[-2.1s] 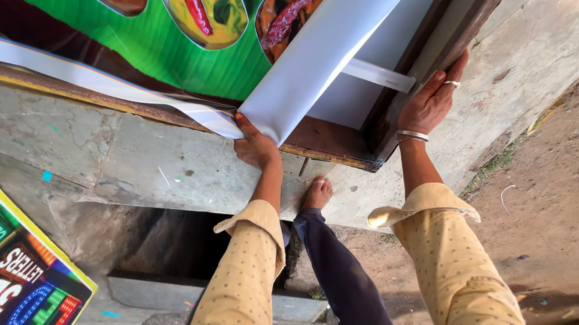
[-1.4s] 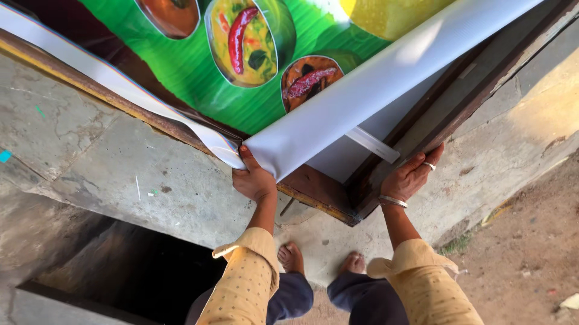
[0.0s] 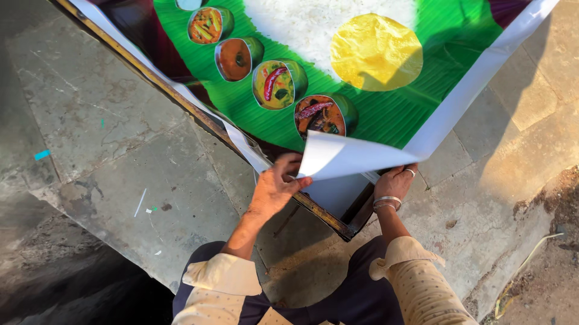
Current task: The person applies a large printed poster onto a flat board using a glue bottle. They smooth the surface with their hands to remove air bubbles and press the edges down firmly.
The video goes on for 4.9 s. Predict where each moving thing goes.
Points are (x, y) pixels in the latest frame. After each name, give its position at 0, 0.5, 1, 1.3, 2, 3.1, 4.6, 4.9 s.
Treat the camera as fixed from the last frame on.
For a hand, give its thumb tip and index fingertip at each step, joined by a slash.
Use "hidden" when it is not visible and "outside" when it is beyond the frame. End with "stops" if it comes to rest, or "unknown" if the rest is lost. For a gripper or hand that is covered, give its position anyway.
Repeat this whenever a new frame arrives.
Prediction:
large printed food poster: (308, 59) (321, 62) (339, 89) (336, 122) (325, 102) (290, 46) (306, 104) (306, 121)
left hand: (306, 178)/(299, 162) (325, 203)/(332, 191) (329, 232)/(337, 225) (320, 232)/(327, 225) (324, 235)/(327, 234) (322, 215)/(325, 214) (345, 228)/(323, 219) (341, 211)/(324, 222)
right hand: (405, 158)/(419, 149) (375, 155)/(383, 155) (385, 176)/(392, 160) (392, 251)/(383, 211) (352, 242)/(347, 233) (343, 225)/(339, 216) unknown

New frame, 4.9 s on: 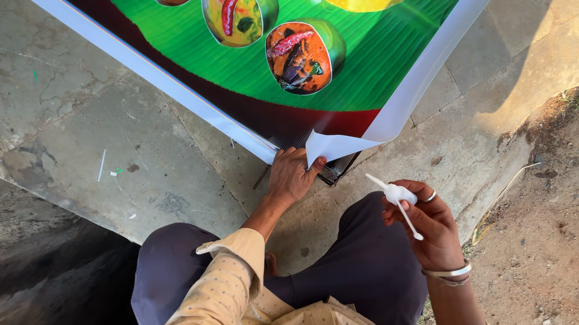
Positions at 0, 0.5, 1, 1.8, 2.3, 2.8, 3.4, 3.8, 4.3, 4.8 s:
large printed food poster: (280, 59) (285, 77) (289, 81) (284, 78) (284, 80) (288, 83) (289, 86) (285, 71) (284, 67) (283, 73)
small white glue bottle: (399, 194) (363, 186) (360, 186) (378, 178) (385, 173) (355, 182) (388, 177) (378, 301) hidden hidden
left hand: (326, 162)/(310, 176) (327, 163)/(311, 176) (329, 165)/(313, 176) (328, 166)/(311, 178) (328, 165)/(311, 177) (329, 166)/(312, 178) (328, 165)/(312, 177) (333, 175)/(310, 174) (324, 184)/(309, 171) (305, 165)/(307, 173)
right hand: (400, 207)/(394, 188) (358, 194)/(363, 181) (354, 192)/(359, 180) (373, 181)/(378, 171) (373, 176)/(380, 167) (347, 187)/(353, 175) (382, 180)/(384, 173) (381, 283)/(372, 250) (324, 207)/(325, 158) (325, 184)/(332, 178)

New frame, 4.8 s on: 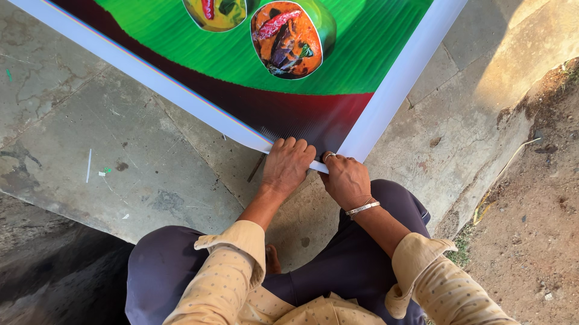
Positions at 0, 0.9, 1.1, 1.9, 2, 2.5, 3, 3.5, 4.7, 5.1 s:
large printed food poster: (271, 59) (266, 60) (269, 59) (287, 85) (290, 86) (295, 93) (292, 94) (280, 71) (269, 41) (268, 38)
left hand: (300, 155)/(302, 162) (310, 166)/(305, 173) (311, 167)/(306, 174) (310, 173)/(307, 179) (311, 173)/(308, 180) (313, 172)/(309, 178) (314, 174)/(310, 178) (310, 178)/(308, 180) (318, 186)/(310, 177) (318, 183)/(311, 173)
right hand: (322, 173)/(329, 166) (327, 182)/(329, 176) (333, 189)/(334, 182) (324, 166)/(352, 169) (326, 167)/(353, 170) (328, 159)/(355, 141) (301, 137)/(319, 104) (307, 135)/(322, 104) (310, 137)/(317, 107) (307, 138)/(318, 108)

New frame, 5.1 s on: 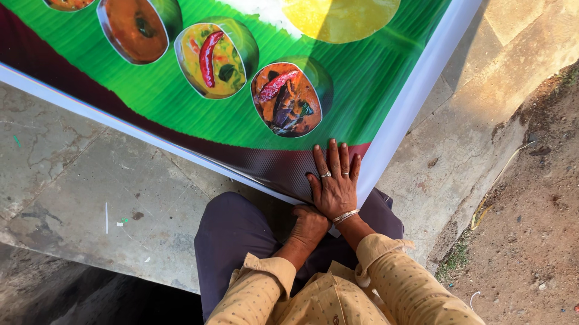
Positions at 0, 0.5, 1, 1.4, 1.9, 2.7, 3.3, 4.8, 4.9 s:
large printed food poster: (262, 77) (270, 90) (264, 77) (261, 73) (260, 75) (265, 84) (271, 98) (252, 70) (249, 58)

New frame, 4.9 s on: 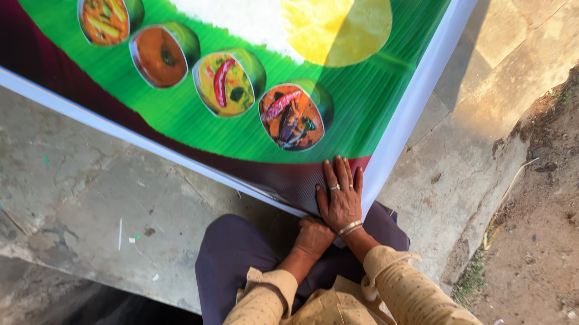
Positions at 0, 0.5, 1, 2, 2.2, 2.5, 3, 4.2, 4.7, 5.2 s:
large printed food poster: (258, 86) (249, 65) (248, 66) (255, 80) (258, 88) (262, 100) (269, 105) (250, 66) (254, 84) (293, 114)
left hand: (331, 219)/(326, 216) (327, 221)/(321, 222) (324, 221)/(320, 226) (321, 228)/(314, 231) (321, 203)/(315, 192) (324, 210)/(326, 180) (328, 208)/(328, 179) (341, 203)/(335, 171) (351, 209)/(335, 178) (387, 203)/(371, 170)
right hand: (319, 187)/(327, 160) (318, 185)/(326, 160) (316, 183)/(325, 156) (324, 181)/(330, 157) (326, 180)/(330, 158) (334, 181)/(337, 159) (356, 178)/(367, 149) (355, 165)/(373, 115) (410, 155)/(432, 145) (435, 77)/(463, 64)

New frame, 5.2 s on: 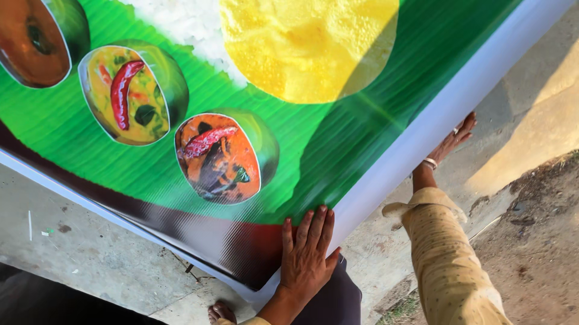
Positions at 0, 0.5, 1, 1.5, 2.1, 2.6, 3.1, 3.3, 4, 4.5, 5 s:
large printed food poster: (253, 117) (279, 125) (288, 113) (301, 101) (303, 106) (326, 90) (313, 79) (310, 81) (294, 97) (303, 95) (321, 73)
small white glue bottle: hidden hidden hidden hidden hidden hidden hidden hidden (334, 212) (330, 215) (391, 147)
left hand: (337, 249)/(328, 212) (326, 263)/(333, 239) (323, 244)/(332, 219) (309, 224)/(321, 200) (316, 218)/(321, 190) (310, 239)/(306, 228) (292, 214)/(289, 211) (295, 208)/(290, 204) (299, 191)/(300, 189) (297, 192)/(297, 188) (289, 199)/(289, 192)
right hand: (445, 103)/(486, 93) (434, 127)/(470, 127) (431, 108)/(468, 102) (434, 95)/(470, 83) (455, 179)/(454, 157) (448, 168)/(432, 148) outside outside (336, 217)/(328, 205) (328, 221)/(323, 209) (384, 155)/(381, 141)

